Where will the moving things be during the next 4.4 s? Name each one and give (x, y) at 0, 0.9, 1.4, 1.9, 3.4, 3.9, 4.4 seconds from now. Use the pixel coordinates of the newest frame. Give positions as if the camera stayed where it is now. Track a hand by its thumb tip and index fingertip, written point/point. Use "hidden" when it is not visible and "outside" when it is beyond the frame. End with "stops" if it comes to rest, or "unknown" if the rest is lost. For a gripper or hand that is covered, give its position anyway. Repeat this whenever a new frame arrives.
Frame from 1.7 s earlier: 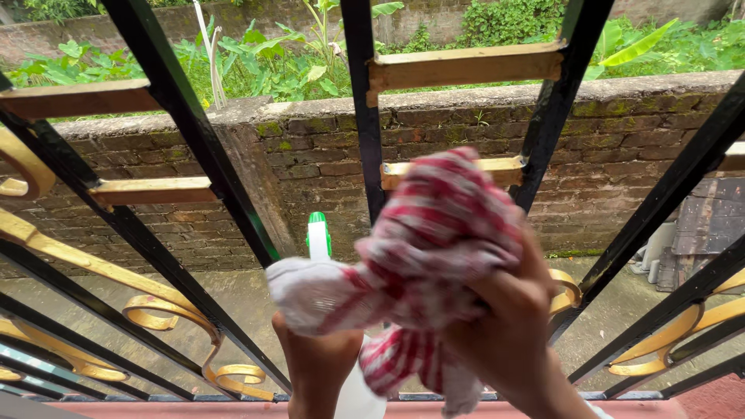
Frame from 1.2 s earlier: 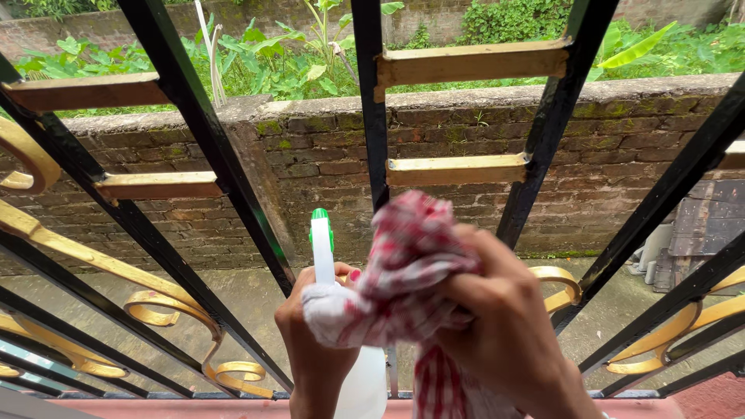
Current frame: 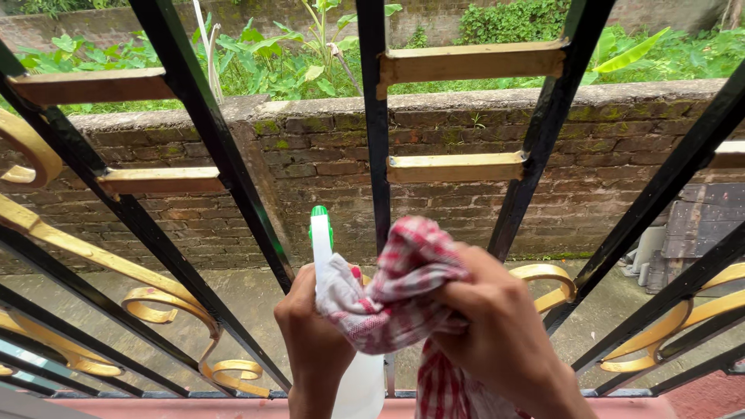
red and white checkered cloth: (402, 289) (458, 232) (395, 267) (508, 216) (393, 260) (383, 260) (522, 216)
left hand: (371, 288)/(346, 274) (362, 290)/(352, 269) (368, 288)/(352, 276) (356, 268)/(349, 270) (364, 274)/(347, 272) (357, 291)/(348, 279) (360, 271)/(345, 279)
right hand: (424, 321)/(421, 290) (439, 254)/(460, 236) (409, 312)/(416, 294) (465, 239)/(498, 220) (403, 305)/(407, 290) (398, 298)/(397, 274) (476, 253)/(501, 231)

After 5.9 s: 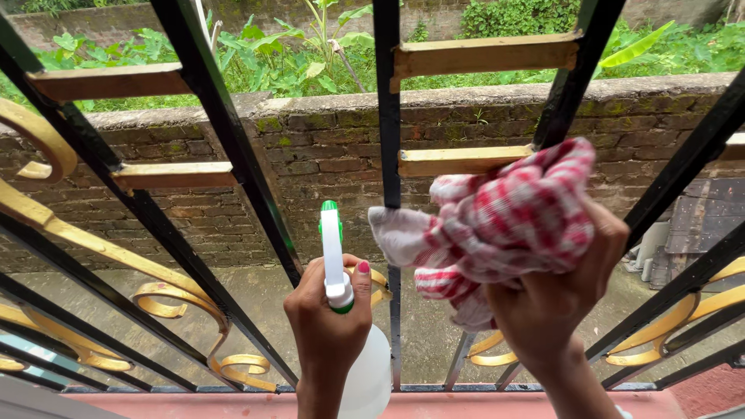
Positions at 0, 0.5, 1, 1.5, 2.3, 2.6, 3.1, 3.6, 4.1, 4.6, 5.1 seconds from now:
red and white checkered cloth: (506, 223) (517, 203) (433, 223) (506, 247) (515, 229) (528, 202) (600, 257) (570, 231) (544, 208) (523, 234) (532, 213)
right hand: (457, 244)/(510, 225) (470, 221)/(515, 206) (408, 261)/(436, 242) (471, 263)/(507, 256) (455, 243)/(500, 229) (456, 225)/(500, 205) (545, 264)/(594, 254) unknown

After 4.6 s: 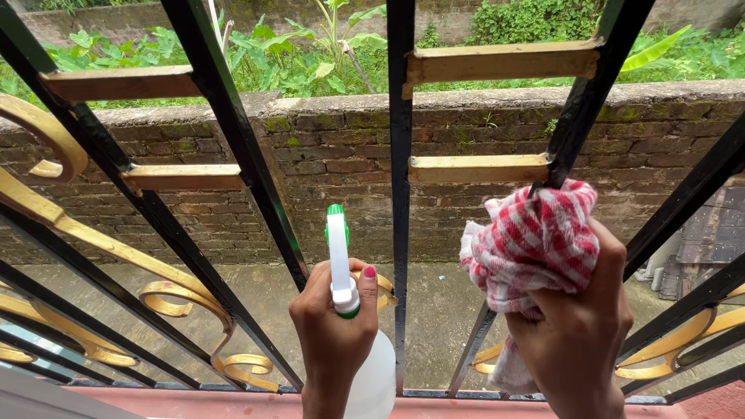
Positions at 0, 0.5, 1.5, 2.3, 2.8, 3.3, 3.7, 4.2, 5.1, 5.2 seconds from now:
red and white checkered cloth: (533, 242) (543, 221) (526, 252) (533, 251) (566, 190) (558, 255) (550, 204) (583, 246) (488, 301) (484, 300)
right hand: (494, 282)/(515, 257) (497, 249)/(517, 231) (501, 289)/(516, 269) (509, 292)/(526, 262) (505, 218)/(527, 195) (517, 274)/(532, 251) (502, 225)/(513, 209) (542, 286)/(556, 255) (494, 357)/(490, 321) (476, 352)/(480, 314)

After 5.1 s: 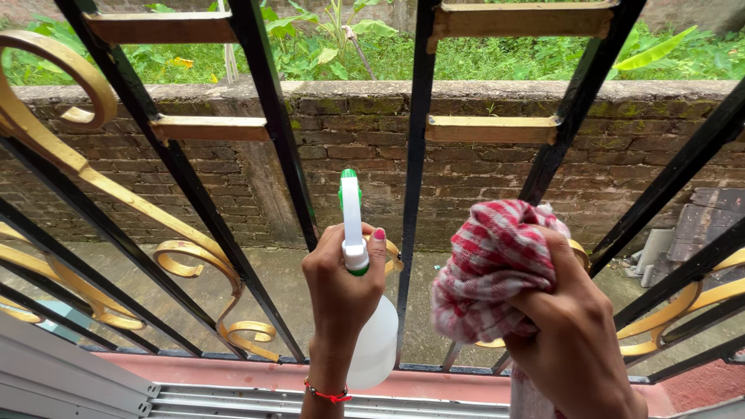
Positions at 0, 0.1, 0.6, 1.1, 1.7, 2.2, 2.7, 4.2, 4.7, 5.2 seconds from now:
red and white checkered cloth: (495, 268) (492, 264) (430, 187) (422, 239) (411, 209) (467, 232) (427, 206) (422, 200) (417, 228) (420, 201)
left hand: (381, 232)/(373, 236) (381, 232)/(372, 235) (384, 235)/(371, 234) (380, 243)/(369, 231) (384, 241)/(370, 231) (373, 238)/(368, 231) (388, 247)/(370, 230) stops
right hand: (498, 320)/(497, 286) (482, 313)/(489, 276) (394, 243)/(412, 198) (420, 286)/(410, 252) (388, 262)/(402, 223) (433, 266)/(446, 246) (391, 247)/(403, 215) (394, 239)/(403, 215) (396, 274)/(402, 245) (396, 237)/(402, 212)

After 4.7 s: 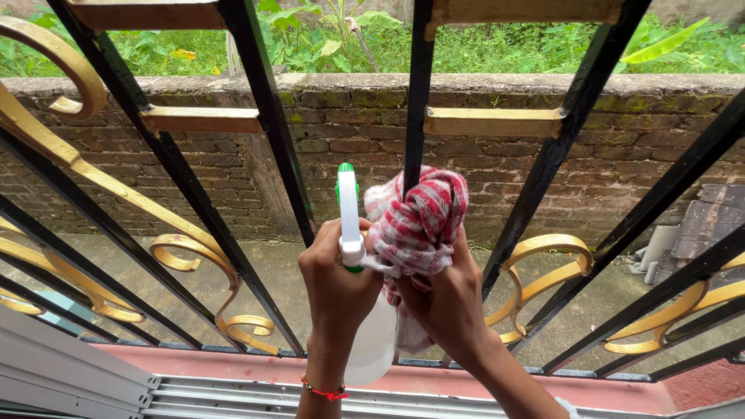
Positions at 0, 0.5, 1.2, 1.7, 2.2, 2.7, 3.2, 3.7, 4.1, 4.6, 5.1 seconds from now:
red and white checkered cloth: (417, 223) (420, 196) (495, 113) (432, 155) (459, 121) (542, 132) (458, 115) (532, 131) (476, 130) (443, 143) (526, 137)
left hand: (391, 239)/(371, 227) (389, 238)/(372, 224) (375, 228)/(368, 231) stops
right hand: (395, 270)/(402, 241) (395, 233)/(401, 207) (422, 176)/(445, 145) (418, 239)/(434, 220) (414, 191)/(425, 173) (490, 174)/(516, 162) (431, 189)/(449, 173) (477, 178)/(501, 175) (428, 198)/(454, 186) (418, 210)/(436, 199) (458, 194)/(482, 184)

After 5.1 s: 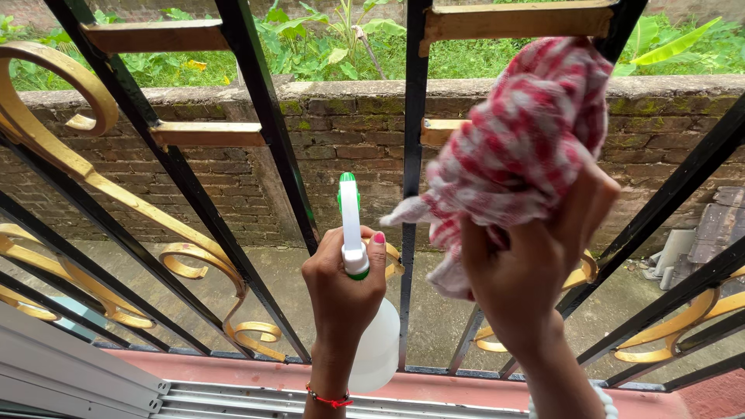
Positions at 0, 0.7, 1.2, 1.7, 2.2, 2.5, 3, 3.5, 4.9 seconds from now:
red and white checkered cloth: (521, 142) (514, 140) (529, 144) (461, 145) (434, 145) (523, 144) (448, 143) (446, 145) (454, 142)
right hand: (456, 200)/(478, 190) (457, 199)/(480, 183) (470, 194)/(496, 179) (429, 211)/(450, 198) (421, 222)/(438, 209) (469, 196)/(485, 190) (420, 213)/(437, 195) (422, 211)/(437, 199) (420, 206)/(439, 189)

